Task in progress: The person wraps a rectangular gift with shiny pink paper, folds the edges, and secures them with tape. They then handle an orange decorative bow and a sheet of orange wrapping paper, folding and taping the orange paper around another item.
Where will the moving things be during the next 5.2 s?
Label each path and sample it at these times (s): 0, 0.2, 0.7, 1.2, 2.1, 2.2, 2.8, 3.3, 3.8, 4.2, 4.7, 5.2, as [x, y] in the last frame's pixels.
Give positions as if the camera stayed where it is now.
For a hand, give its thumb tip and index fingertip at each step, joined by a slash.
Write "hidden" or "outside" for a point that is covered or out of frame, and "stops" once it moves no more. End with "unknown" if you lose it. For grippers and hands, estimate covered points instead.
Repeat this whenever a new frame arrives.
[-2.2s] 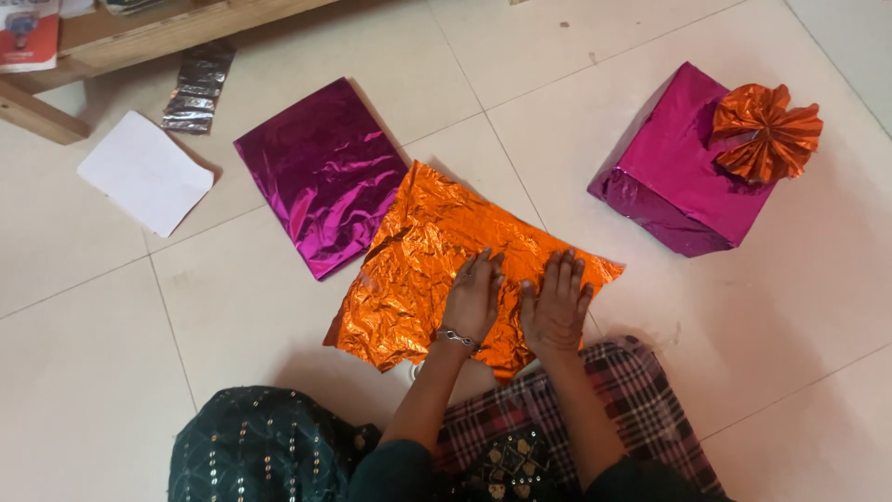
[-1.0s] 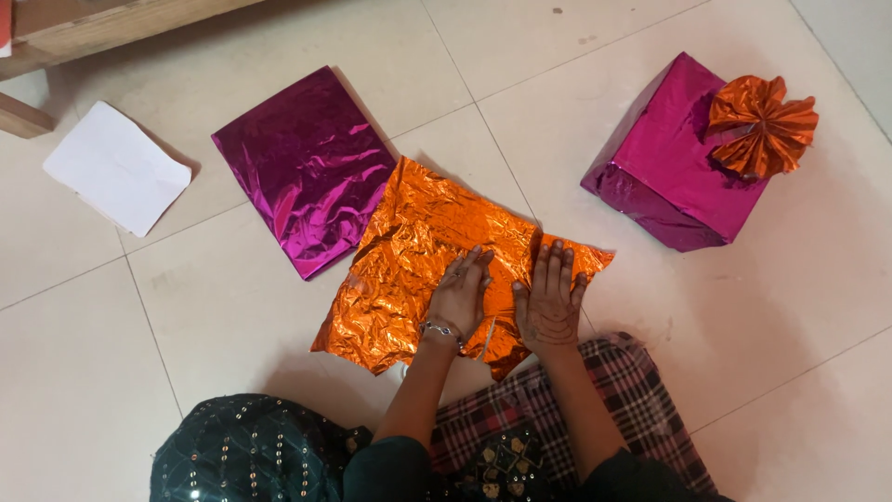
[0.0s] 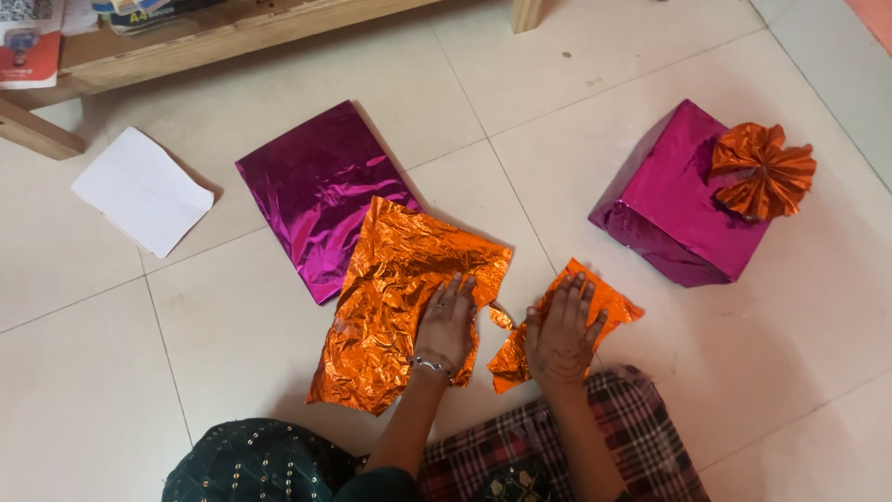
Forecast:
large orange foil sheet: [401, 300] [402, 300] [401, 297] [411, 306] [436, 323] [433, 324] [465, 312] [488, 307] [503, 302] [514, 307] [519, 281] [507, 312]
small orange foil piece: [569, 321] [573, 319] [594, 313] [577, 328] [557, 324] stops
left hand: [469, 309]/[469, 283] [471, 312]/[471, 285] [468, 314]/[470, 288] [477, 309]/[475, 305] [456, 365]/[462, 344] [455, 356]/[453, 347] [415, 325]/[415, 308] [432, 334]/[434, 326] [415, 314]/[412, 309] [406, 310]/[402, 309] [378, 308]/[377, 306] [372, 311]/[370, 305]
right hand: [531, 310]/[570, 280] [505, 311]/[551, 282] [536, 302]/[587, 273] [571, 351]/[592, 319] [480, 348]/[478, 330] [472, 346]/[472, 323] [496, 338]/[506, 311] [490, 337]/[508, 307] [450, 325]/[458, 274] [446, 325]/[466, 278] [506, 345]/[520, 322] [480, 368]/[488, 312]

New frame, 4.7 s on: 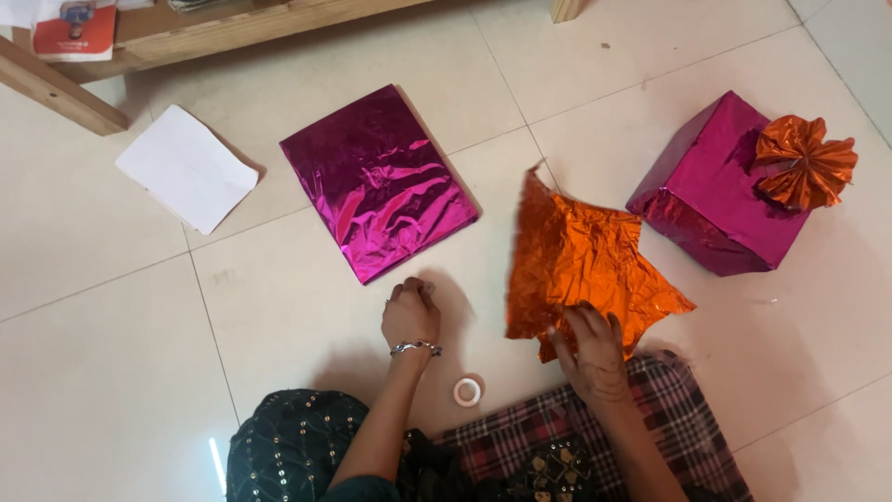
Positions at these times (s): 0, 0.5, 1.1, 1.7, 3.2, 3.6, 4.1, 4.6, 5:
large orange foil sheet: [564, 265] [551, 295] [532, 291] [520, 297] [529, 306] [535, 280] [539, 293] [539, 287] [534, 281]
razor blade: [428, 289] [424, 290] hidden hidden hidden hidden [493, 429] [519, 437] [519, 432]
left hand: [423, 290]/[421, 288] [419, 292]/[415, 287] [500, 331]/[504, 316] [444, 276]/[444, 271] [408, 298]/[409, 296] [431, 336]/[430, 332] [491, 423]/[489, 412] [525, 426]/[515, 413] [501, 365]/[505, 334]
right hand: [551, 326]/[564, 305] [523, 348]/[534, 295] [500, 361]/[510, 293] [473, 340]/[492, 291] [489, 299]/[499, 256] [542, 348]/[546, 305] [538, 373]/[546, 326] [539, 363]/[548, 322] [620, 329]/[654, 292]

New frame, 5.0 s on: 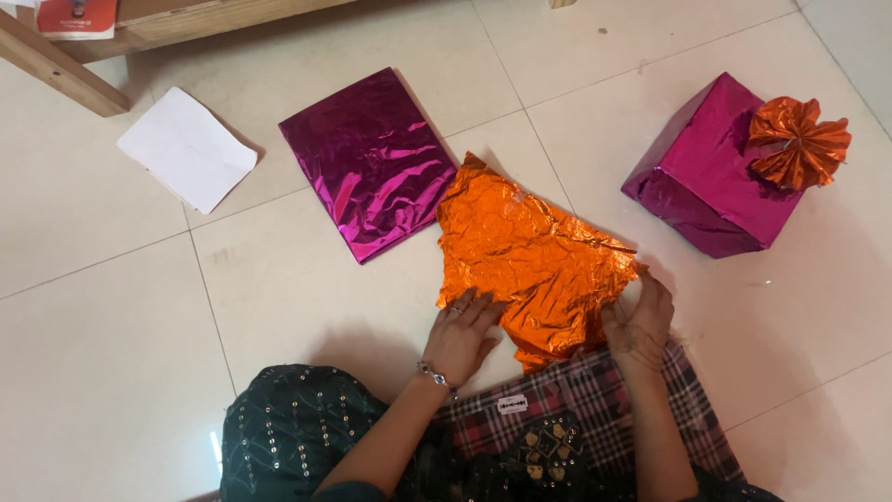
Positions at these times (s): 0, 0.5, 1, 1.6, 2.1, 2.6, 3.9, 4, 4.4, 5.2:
large orange foil sheet: [527, 259] [524, 258] [489, 235] [518, 255] [534, 271] [514, 272] [522, 284] [521, 282] [518, 283] [534, 276]
small orange foil piece: hidden hidden [608, 272] [625, 226] stops
left hand: [494, 340]/[498, 310] [481, 321]/[475, 302] [460, 285]/[457, 283] [497, 324]/[490, 306] [481, 298]/[474, 268] [486, 304]/[465, 285] [481, 294]/[457, 245] [482, 294]/[456, 250] stops
right hand: [610, 307]/[643, 269] [593, 325]/[598, 304] [569, 305]/[608, 271] [569, 291]/[577, 283] [599, 309]/[606, 287] [537, 293]/[535, 268] [679, 324]/[697, 301] [685, 316]/[685, 313] [653, 295]/[653, 285] [586, 305]/[611, 290]

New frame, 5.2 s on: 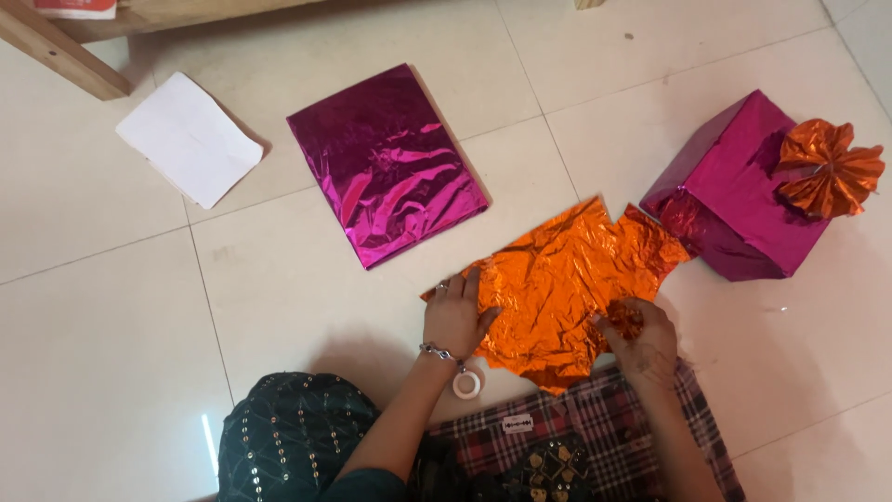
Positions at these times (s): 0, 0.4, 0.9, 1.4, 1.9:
large orange foil sheet: [546, 293] [560, 292] [658, 225] [569, 282] [542, 249]
left hand: [498, 310]/[473, 266] [512, 332]/[513, 289] [520, 328]/[521, 284] [503, 299]/[475, 251] [481, 318]/[468, 273]
right hand: [598, 325]/[625, 311] [622, 322]/[636, 317] [691, 324]/[685, 298] [540, 372]/[534, 360] [570, 342]/[567, 331]

